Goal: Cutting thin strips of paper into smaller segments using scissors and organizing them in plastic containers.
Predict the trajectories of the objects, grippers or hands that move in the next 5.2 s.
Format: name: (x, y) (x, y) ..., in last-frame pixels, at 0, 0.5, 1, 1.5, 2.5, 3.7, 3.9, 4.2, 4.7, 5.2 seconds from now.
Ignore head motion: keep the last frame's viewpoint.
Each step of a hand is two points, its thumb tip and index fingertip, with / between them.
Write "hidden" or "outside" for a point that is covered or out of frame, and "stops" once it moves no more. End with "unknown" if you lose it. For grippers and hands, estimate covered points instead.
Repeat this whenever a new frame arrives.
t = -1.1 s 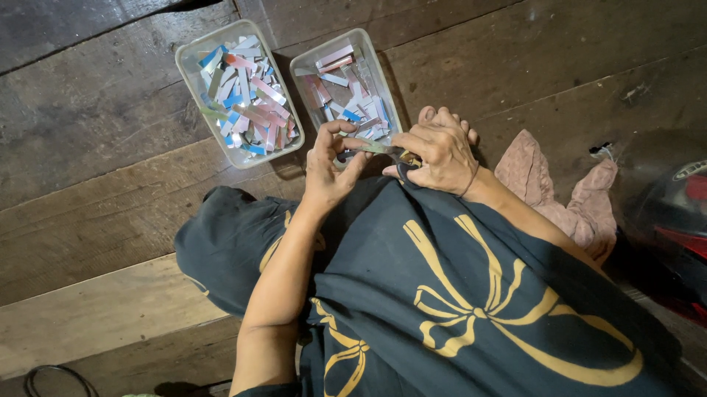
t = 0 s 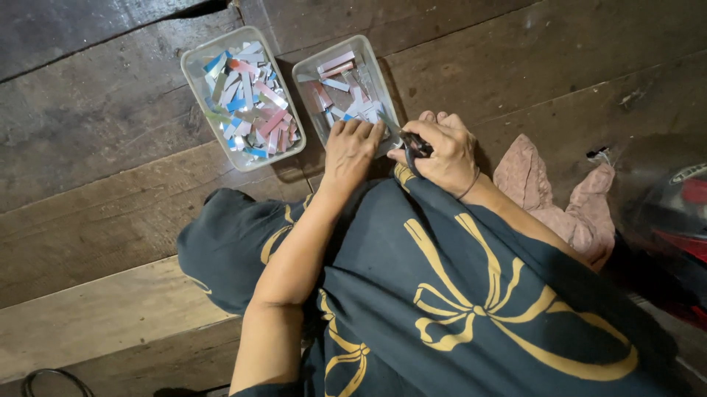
black-handled scissors: (402, 139) (400, 137) (390, 143) stops
left hand: (374, 131)/(379, 125) (370, 131)/(373, 128) (360, 139)/(348, 128) (371, 145)/(352, 126) (374, 146)/(349, 131) (371, 148)/(350, 132) (370, 149)/(351, 134) (370, 149)/(351, 135) (361, 140)/(342, 129) (357, 139)/(346, 132)
right hand: (389, 150)/(403, 130) (388, 151)/(401, 131) (380, 162)/(391, 138) (382, 161)/(390, 140) (378, 164)/(389, 142) (382, 171)/(391, 144) stops

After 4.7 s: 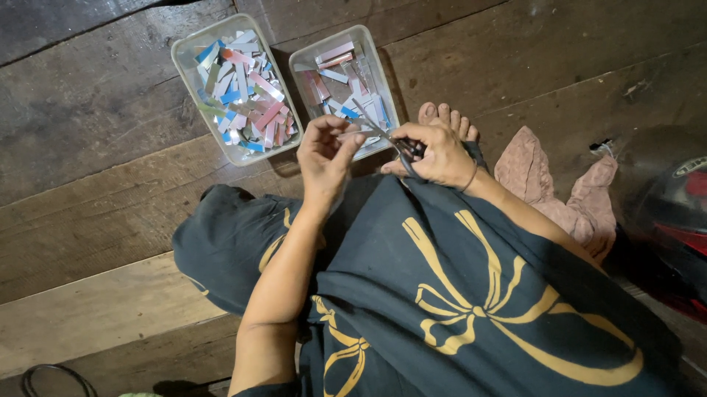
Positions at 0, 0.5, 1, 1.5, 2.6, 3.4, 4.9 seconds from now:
black-handled scissors: (392, 141) (392, 141) (390, 143) (391, 143) (394, 138) (393, 147) (598, 161)
left hand: (361, 134)/(341, 122) (357, 133)/(345, 126) (367, 139)/(350, 121) (372, 142)/(349, 125) (372, 143)/(348, 124) (371, 147)/(352, 132) (405, 227)/(404, 202)
right hand: (381, 166)/(387, 140) (385, 165)/(389, 142) (380, 163)/(392, 139) (380, 165)/(391, 137) (381, 164)/(395, 135) (383, 166)/(394, 142) (567, 181)/(585, 163)

